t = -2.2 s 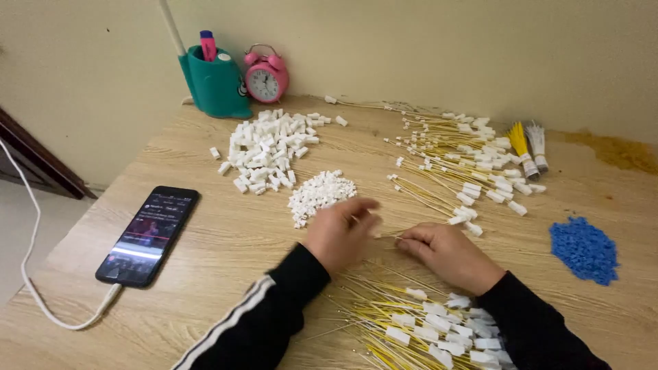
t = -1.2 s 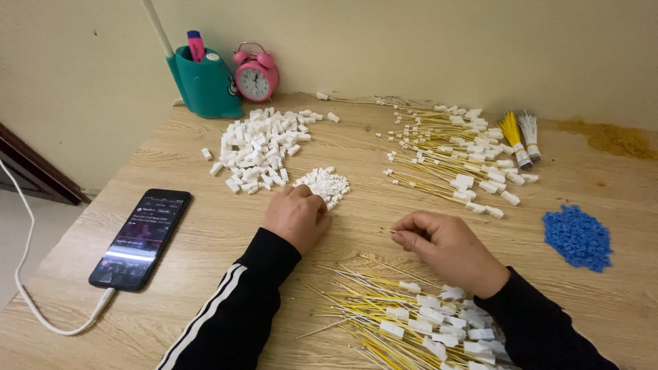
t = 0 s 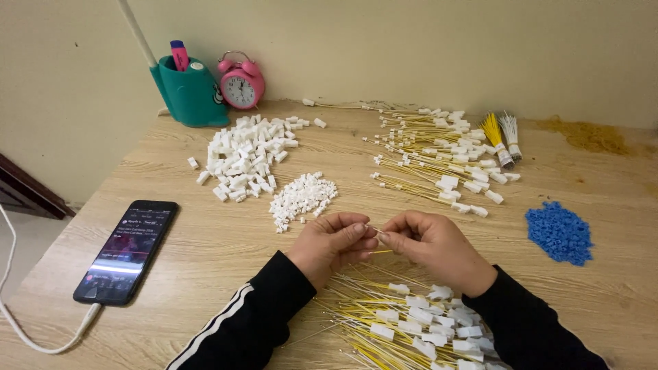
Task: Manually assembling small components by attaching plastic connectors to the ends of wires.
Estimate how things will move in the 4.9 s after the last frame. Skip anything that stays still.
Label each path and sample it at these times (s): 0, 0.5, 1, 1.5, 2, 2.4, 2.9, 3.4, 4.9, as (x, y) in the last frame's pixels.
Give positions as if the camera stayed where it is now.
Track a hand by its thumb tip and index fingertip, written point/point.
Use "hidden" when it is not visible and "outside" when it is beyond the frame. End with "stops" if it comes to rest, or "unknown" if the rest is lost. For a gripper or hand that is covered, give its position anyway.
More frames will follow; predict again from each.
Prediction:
yellow and white wire pair with white plug: (385, 241) (387, 239) (389, 240) (387, 244) (380, 232) (383, 228) (383, 230) (383, 232) (392, 222)
left hand: (364, 227)/(368, 221) (368, 229)/(370, 224) (371, 232)/(372, 227) (374, 235)/(378, 231) (361, 226)/(361, 216) (366, 231)/(363, 219) (367, 232)/(365, 221) (367, 234)/(365, 221) (369, 230)/(372, 223)
right hand: (384, 237)/(382, 236) (387, 237)/(385, 238) (382, 237)/(383, 239) (384, 236)/(383, 237) (376, 239)/(372, 242) (387, 230)/(392, 239) (390, 234)/(394, 243) (386, 233)/(391, 241) (405, 250)/(416, 251)

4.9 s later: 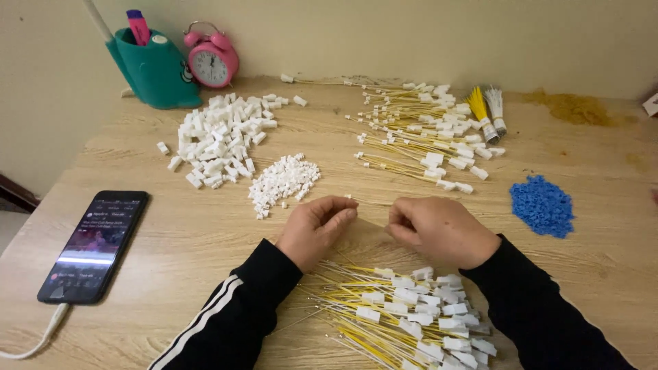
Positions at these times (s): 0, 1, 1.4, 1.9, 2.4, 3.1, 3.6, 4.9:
yellow and white wire pair with white plug: (382, 226) (386, 203) (385, 199) (385, 202) (369, 220) (374, 220) (376, 221) (378, 225)
left hand: (353, 212)/(357, 205) (334, 195)/(336, 185) (335, 195)/(340, 189) (337, 202)/(338, 187) (364, 224)/(367, 209) (290, 207)/(280, 197) (297, 205)/(296, 200) (356, 215)/(360, 213)
right hand: (390, 231)/(401, 231) (410, 207)/(407, 195) (416, 202)/(412, 187) (418, 205)/(416, 195) (369, 225)/(367, 224) (373, 224)/(372, 225) (374, 222)/(373, 222) (376, 218)/(376, 227)

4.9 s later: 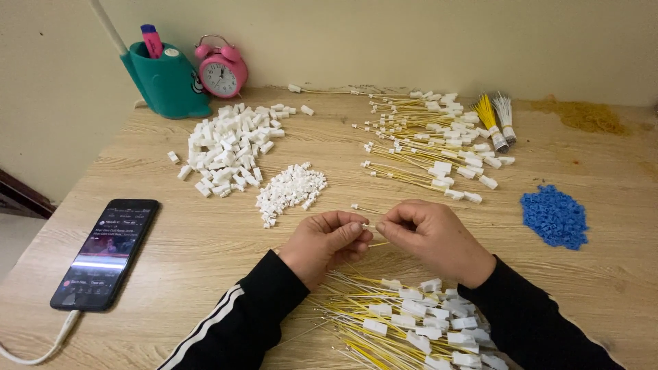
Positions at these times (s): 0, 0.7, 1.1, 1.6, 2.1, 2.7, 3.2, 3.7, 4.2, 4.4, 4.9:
yellow and white wire pair with white plug: (385, 234) (385, 238) (381, 241) (374, 226) (374, 221) (373, 221) (372, 222) (372, 221) (398, 227) stops
small white connector: (365, 226) (366, 228) (368, 231) (355, 217) (360, 220) (360, 221) (361, 222) (364, 220) hidden hidden hidden
left hand: (362, 225)/(367, 222) (365, 229)/(368, 226) (366, 230)/(369, 227) (353, 214)/(352, 212) (357, 219)/(355, 211) (357, 220)/(356, 212) (357, 220)/(356, 214) (366, 221)/(360, 211) (355, 224)/(358, 208) (356, 227)/(360, 213) (357, 233)/(363, 220)
right hand: (382, 228)/(382, 237) (381, 228)/(386, 239) (376, 232)/(378, 240) (381, 224)/(374, 233) (379, 221)/(378, 226) (380, 219)/(383, 228) (374, 224)/(378, 231) (376, 223)/(378, 227) (394, 281)/(402, 280) (410, 280)/(417, 280) (404, 294)/(411, 288)

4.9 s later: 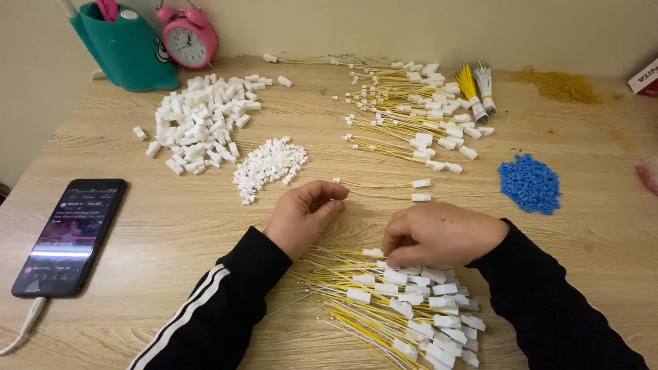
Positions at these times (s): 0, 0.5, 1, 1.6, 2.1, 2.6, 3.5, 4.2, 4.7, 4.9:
yellow and white wire pair with white plug: hidden (358, 262) (380, 236) (395, 214) (365, 200) (364, 192) (370, 178) (372, 196) (355, 207) (366, 204)
left hand: (339, 207)/(346, 194) (341, 210)/(345, 197) (360, 210)/(370, 212) (359, 221)/(369, 203) (349, 204)/(356, 198) (317, 182)/(323, 176) (304, 173)/(313, 167) (324, 188)/(329, 182) (351, 204)/(355, 198) (311, 182)/(309, 167)
right hand: (387, 264)/(394, 258) (382, 268)/(390, 264) (392, 250)/(386, 246) (421, 207)/(409, 204) (370, 211)/(366, 200) (399, 197)/(384, 189) (417, 185)/(406, 169) (403, 206)/(394, 194) (360, 205)/(354, 207) (367, 200)/(364, 204)

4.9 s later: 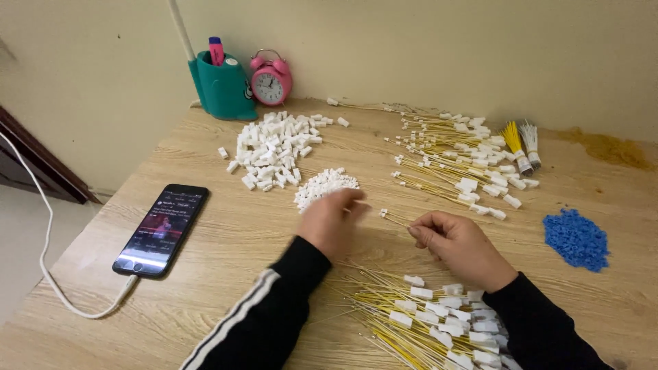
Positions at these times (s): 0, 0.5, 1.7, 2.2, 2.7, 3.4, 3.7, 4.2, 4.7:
left hand: (365, 208)/(363, 196) (306, 218)/(304, 214) (385, 228)/(386, 222) (390, 224)/(396, 224) (390, 222)/(396, 228) (393, 221)/(397, 232) (395, 222)/(395, 232) (396, 226)/(396, 236) (397, 219)/(393, 229)

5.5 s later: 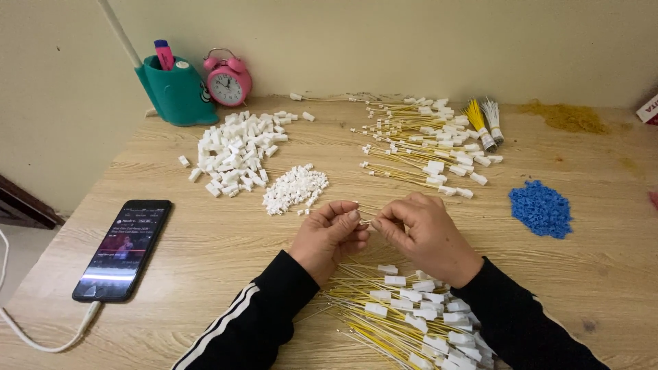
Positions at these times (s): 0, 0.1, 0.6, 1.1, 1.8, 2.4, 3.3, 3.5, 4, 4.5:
yellow and white wire pair with white plug: (372, 222) (372, 223) (371, 223) (374, 226) (387, 213) (413, 225) stops
yellow and white wire pair with white plug: hidden hidden hidden hidden hidden hidden (381, 227) (383, 230) (395, 211) (379, 229)
small white connector: (361, 221) (361, 222) (362, 222) (365, 225) (366, 207) (371, 223) stops
left hand: (358, 212)/(356, 207) (358, 212)/(356, 208) (358, 214)/(357, 209) (361, 216)/(358, 210) (359, 212)/(355, 205) (359, 220)/(362, 210) (371, 229)/(371, 227) (371, 234)/(375, 234) (341, 216)/(343, 217) (373, 234)/(374, 227)
right hand: (377, 221)/(383, 230) (376, 221)/(382, 231) (375, 222)/(381, 231) (374, 227)/(378, 232) (393, 212)/(389, 209) (368, 272)/(378, 268) (388, 235)/(389, 230) (384, 239)/(383, 235) (418, 214)/(418, 208) (378, 232)/(375, 235)

